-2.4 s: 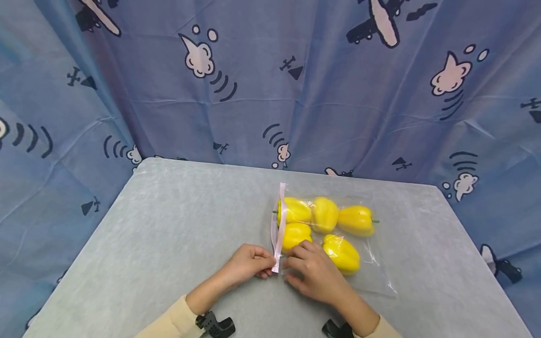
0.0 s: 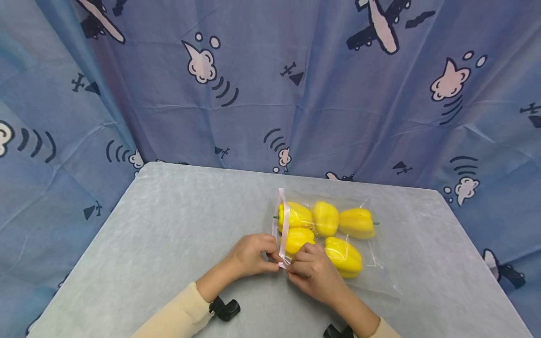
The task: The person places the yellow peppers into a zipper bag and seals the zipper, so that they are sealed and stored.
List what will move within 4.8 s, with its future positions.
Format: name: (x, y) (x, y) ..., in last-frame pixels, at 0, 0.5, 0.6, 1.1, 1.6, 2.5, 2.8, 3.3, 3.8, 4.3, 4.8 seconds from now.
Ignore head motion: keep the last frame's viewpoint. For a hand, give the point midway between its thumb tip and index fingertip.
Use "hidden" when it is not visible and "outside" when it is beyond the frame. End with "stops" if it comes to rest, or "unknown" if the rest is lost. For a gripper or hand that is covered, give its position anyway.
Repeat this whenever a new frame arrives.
left hand: (288, 265) (288, 261) (288, 259) (287, 257) (291, 257) (288, 261) (286, 255) stops
right hand: (297, 272) (295, 268) (295, 267) (291, 261) (292, 263) (294, 270) (291, 262) (289, 262) (287, 262) (287, 267) (289, 273)

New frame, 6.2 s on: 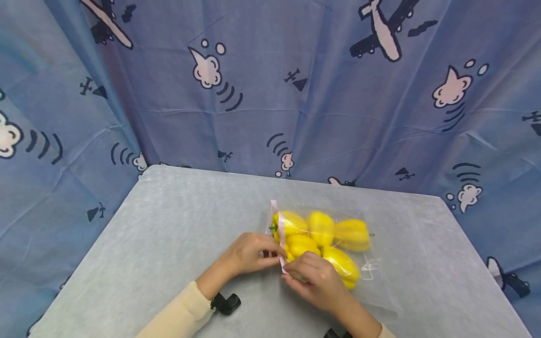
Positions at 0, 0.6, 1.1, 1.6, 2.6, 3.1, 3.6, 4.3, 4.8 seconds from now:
left hand: (291, 258) (289, 259) (288, 248) (285, 240) stops
right hand: (293, 272) (291, 274) (294, 280) (292, 283) (295, 273) (300, 253) (291, 232) stops

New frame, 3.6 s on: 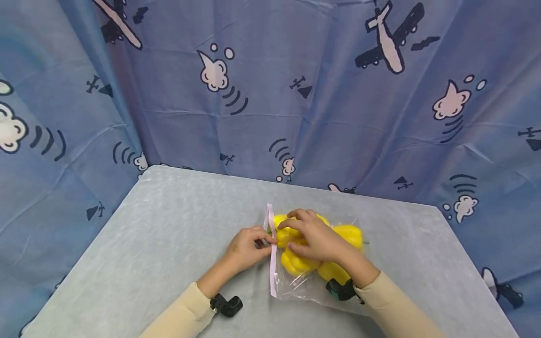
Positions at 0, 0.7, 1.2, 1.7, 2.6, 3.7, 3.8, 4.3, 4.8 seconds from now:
clear zipper bag of yellow peppers: (317, 252) (318, 253) (319, 252) (319, 253) (320, 253) (322, 244) (323, 243) (324, 243) (321, 239)
left hand: (284, 245) (284, 246) (285, 245) (285, 244) (285, 245) (293, 229) (294, 228) (295, 227) (289, 220)
right hand: (293, 236) (289, 238) (290, 238) (289, 238) (289, 240) (302, 271) (299, 279) (292, 279) (298, 267)

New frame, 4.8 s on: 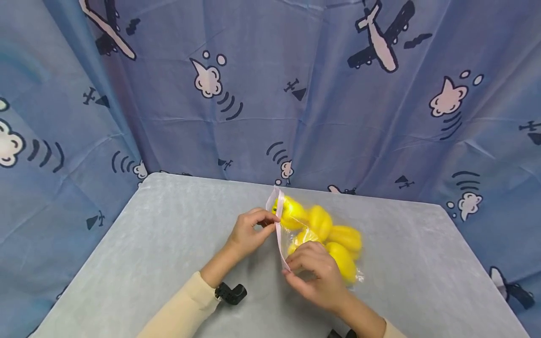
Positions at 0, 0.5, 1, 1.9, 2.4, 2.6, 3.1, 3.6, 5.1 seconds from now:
clear zipper bag of yellow peppers: (317, 242) (309, 231) (307, 226) (307, 229) (302, 227) (299, 229) (298, 232) (300, 233) (298, 240)
left hand: (286, 223) (288, 208) (294, 203) (286, 203) (284, 203) (280, 207) (278, 210) (278, 208) (269, 214)
right hand: (293, 271) (297, 265) (304, 260) (296, 258) (293, 261) (293, 262) (288, 273) (293, 274) (279, 272)

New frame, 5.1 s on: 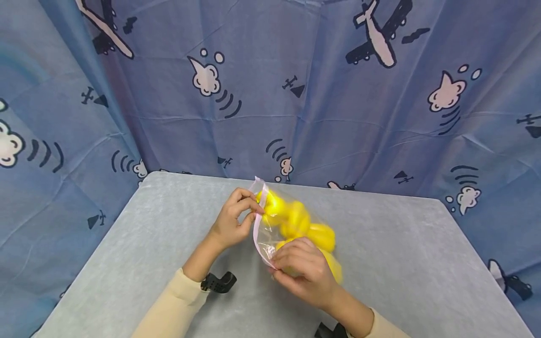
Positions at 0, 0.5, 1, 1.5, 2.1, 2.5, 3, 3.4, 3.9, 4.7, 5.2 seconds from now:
clear zipper bag of yellow peppers: (298, 237) (302, 240) (302, 241) (302, 242) (302, 245) (303, 245) (302, 246) (302, 248) (302, 252) (304, 260) (305, 260)
left hand: (269, 211) (270, 219) (270, 221) (268, 225) (269, 229) (268, 228) (266, 226) (258, 215) (257, 223) (266, 231) (265, 239)
right hand: (279, 268) (282, 270) (282, 270) (284, 271) (285, 276) (283, 275) (282, 276) (285, 278) (285, 281) (283, 286) (284, 286)

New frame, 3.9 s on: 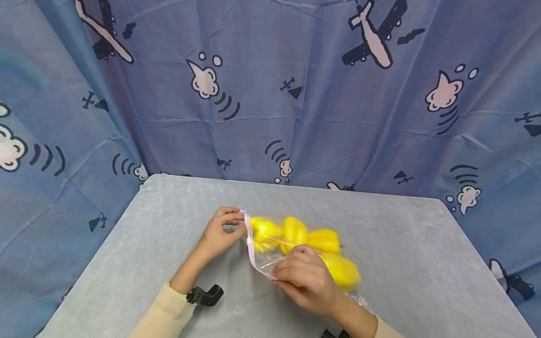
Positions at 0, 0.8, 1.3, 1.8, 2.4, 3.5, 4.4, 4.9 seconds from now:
clear zipper bag of yellow peppers: (300, 253) (302, 260) (303, 260) (304, 264) (300, 259) (301, 248) (303, 253) (303, 252)
left hand: (256, 224) (265, 232) (264, 239) (267, 245) (269, 234) (271, 227) (268, 228) (264, 229)
right hand: (282, 281) (280, 286) (281, 286) (277, 290) (274, 294) (277, 285) stops

